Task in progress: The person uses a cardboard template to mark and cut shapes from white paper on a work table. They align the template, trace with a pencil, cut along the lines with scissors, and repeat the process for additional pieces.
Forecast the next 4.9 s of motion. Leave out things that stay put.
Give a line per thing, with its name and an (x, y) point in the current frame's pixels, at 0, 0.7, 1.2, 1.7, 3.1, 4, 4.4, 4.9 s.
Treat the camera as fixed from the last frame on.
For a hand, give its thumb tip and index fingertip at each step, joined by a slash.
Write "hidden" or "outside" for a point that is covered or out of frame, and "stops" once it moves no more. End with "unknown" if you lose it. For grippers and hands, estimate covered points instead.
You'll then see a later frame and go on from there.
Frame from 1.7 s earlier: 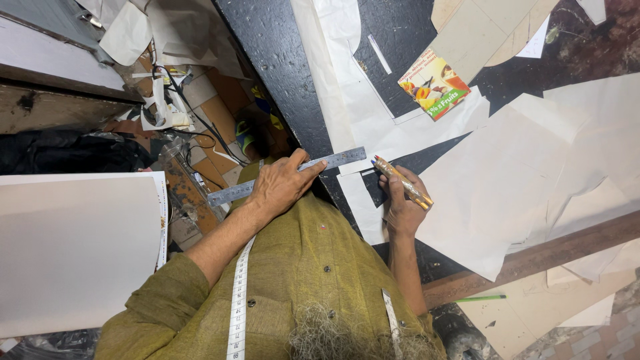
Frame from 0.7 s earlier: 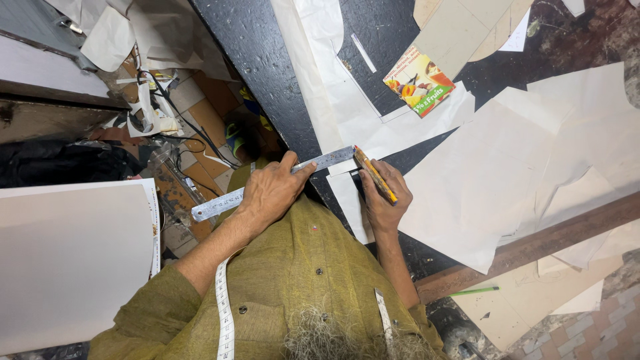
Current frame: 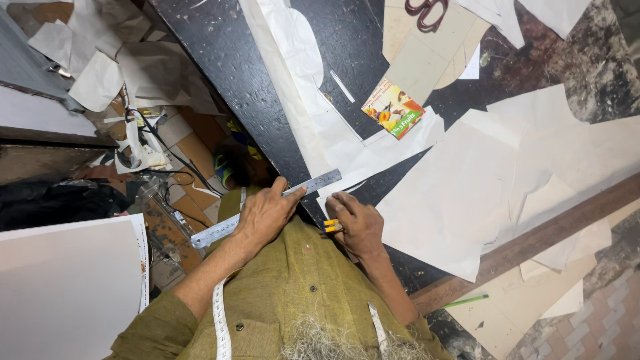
steel ruler: (267, 208) (207, 99) (201, 74) (203, 77) (206, 79) (199, 72) (250, 76) (287, 98)
bundle of yellow pencils: (335, 226) (320, 211) (318, 200) (323, 196) (332, 80) (294, 165) (279, 173) (301, 176)
left hand: (296, 203)/(302, 188) (237, 104)/(250, 87) (230, 82)/(243, 64) (232, 81)/(244, 63) (232, 81)/(248, 64) (226, 77)/(241, 59) (256, 101)/(276, 104) (263, 85)/(280, 74)
right hand: (328, 220)/(333, 202) (316, 195)/(316, 184) (313, 187)/(313, 174) (317, 185)/(315, 175) (325, 69)/(323, 67) (300, 167)/(298, 151) (279, 173)/(301, 158) (301, 176)/(312, 164)

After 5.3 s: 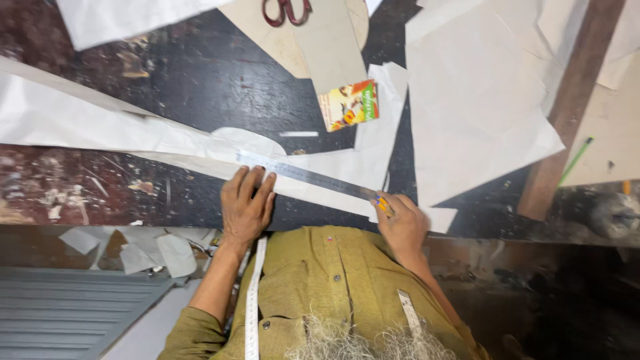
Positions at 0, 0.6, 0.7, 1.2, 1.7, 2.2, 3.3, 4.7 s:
steel ruler: (308, 177) (297, 173) (297, 175) (300, 175) (302, 175) (302, 175) (306, 175) (288, 174)
bundle of yellow pencils: (383, 205) (378, 196) (377, 197) (382, 201) (385, 203) (381, 203) (373, 204) (299, 164)
left hand: (269, 192)/(270, 173) (230, 166)/(224, 151) (231, 167)/(224, 152) (244, 170)/(227, 155) (248, 170)/(230, 156) (247, 170)/(230, 156) (249, 170)/(257, 157) (314, 217)/(313, 183)
right hand: (373, 203)/(379, 194) (364, 196)/(374, 189) (363, 195)/(372, 189) (366, 196)/(376, 190) (369, 195)/(379, 190) (368, 196)/(376, 184) (372, 205)/(372, 187) (292, 172)/(290, 159)

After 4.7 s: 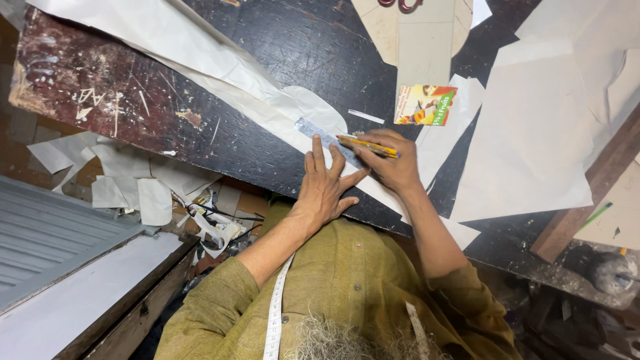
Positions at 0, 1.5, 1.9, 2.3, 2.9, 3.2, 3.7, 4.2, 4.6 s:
steel ruler: (345, 153) (430, 204) (350, 187) (340, 181) (343, 168) (347, 171) (352, 171) (351, 170) (362, 168)
bundle of yellow pencils: (368, 146) (402, 217) (380, 229) (406, 247) (413, 221) (418, 224) (423, 226) (424, 230) (442, 194)
left hand: (358, 202)/(368, 168) (276, 132)/(282, 120) (276, 138)/(282, 125) (289, 145)/(296, 133) (297, 141)/(296, 128) (300, 140)/(299, 126) (306, 155)/(317, 145) (314, 173)/(320, 144) (310, 170)/(321, 142)
right hand: (359, 152)/(360, 138) (375, 198)/(377, 202) (367, 211)/(369, 208) (399, 231)/(410, 230) (425, 211)/(430, 210) (426, 211)/(432, 210) (424, 212)/(428, 208) (422, 213)/(425, 209) (450, 173)/(430, 166)

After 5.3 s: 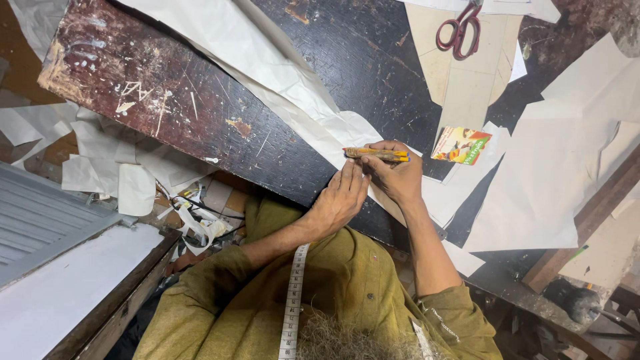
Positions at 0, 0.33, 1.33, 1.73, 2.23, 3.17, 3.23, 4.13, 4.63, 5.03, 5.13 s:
steel ruler: (385, 192) (383, 189) (378, 180) (518, 172) (508, 201) stops
bundle of yellow pencils: (376, 154) (376, 153) (393, 215) (530, 223) (523, 212) stops
red-handled scissors: (463, 24) (463, 24) (463, 24) (463, 24) (468, 8) (307, 195) (305, 194) (314, 178) (333, 220) (424, 290) (421, 288)
long creased white paper sheet: (250, 55) (250, 55) (250, 55) (250, 55) (250, 55) (250, 55) (250, 55) (250, 55) (252, 29) (295, 92) (295, 92)
left hand: (355, 195)/(363, 172) (356, 194)/(362, 171) (356, 141)/(369, 117) (358, 135)/(370, 112) (339, 128)/(357, 103) (323, 128)/(345, 103) (322, 127)/(344, 103) (326, 126)/(345, 100) (335, 89)/(352, 51) (401, 218)/(413, 213) (392, 215)/(399, 198)
right hand: (367, 157)/(373, 147) (368, 154)/(374, 144) (425, 225)/(431, 221) (525, 176)/(546, 164) (457, 10)/(473, 16) (287, 211)/(275, 226) (285, 205)/(274, 221) (300, 177)/(287, 202) (325, 253)/(320, 258) (414, 310)/(408, 319) (413, 308)/(410, 317)

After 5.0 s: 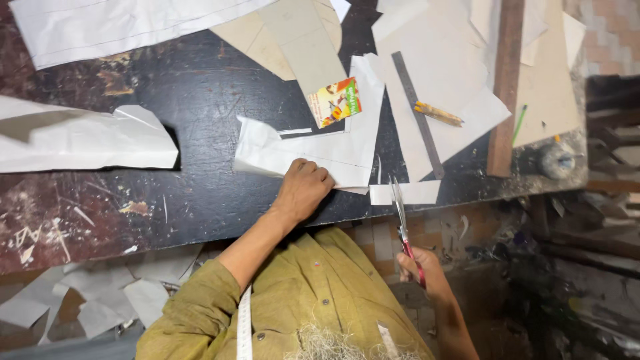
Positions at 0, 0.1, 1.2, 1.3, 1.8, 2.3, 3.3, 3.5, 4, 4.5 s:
red-handled scissors: (404, 234) (403, 233) (386, 205) (385, 204) (383, 200) (365, 191) (349, 168) (344, 163) (326, 149) (310, 142)
L-shaped white paper piece: (340, 148) (327, 154) (324, 148) stops
left hand: (323, 188)/(330, 177) (301, 192)/(297, 174) (303, 190)/(291, 155) (303, 190)/(291, 155) (305, 189)/(291, 156) (303, 189)/(285, 152) (276, 168)/(251, 134) (274, 166)/(249, 133) (273, 164)/(242, 132) (272, 163)/(238, 131)
right hand: (399, 258)/(401, 269) (400, 257)/(403, 266) (393, 224)/(403, 229) (392, 223)/(402, 227) (388, 220)/(404, 224) (370, 213)/(387, 216) (344, 189)/(363, 194) (334, 186)/(353, 191) (318, 173)/(341, 177) (295, 165)/(323, 172)

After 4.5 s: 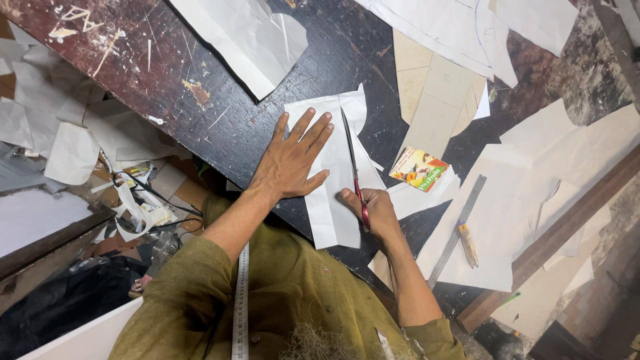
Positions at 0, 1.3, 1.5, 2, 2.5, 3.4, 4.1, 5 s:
bundle of yellow pencils: (468, 245) (403, 271) (357, 257) (301, 234) (281, 207) stops
red-handled scissors: (356, 178) (390, 161) stops
rectangular white paper piece: hidden (318, 178) (314, 175) (298, 189) stops
left hand: (326, 171)/(328, 124) (305, 178)/(299, 162) (316, 170)/(325, 154) (278, 167)/(284, 157) (251, 172)/(286, 149) stops
right hand: (342, 191)/(354, 215) (403, 259)/(400, 257) (356, 246)/(354, 233) (297, 211)/(308, 209) (277, 182)/(289, 180) (280, 180)/(291, 181) (281, 182)/(290, 184) (285, 182)/(295, 184)

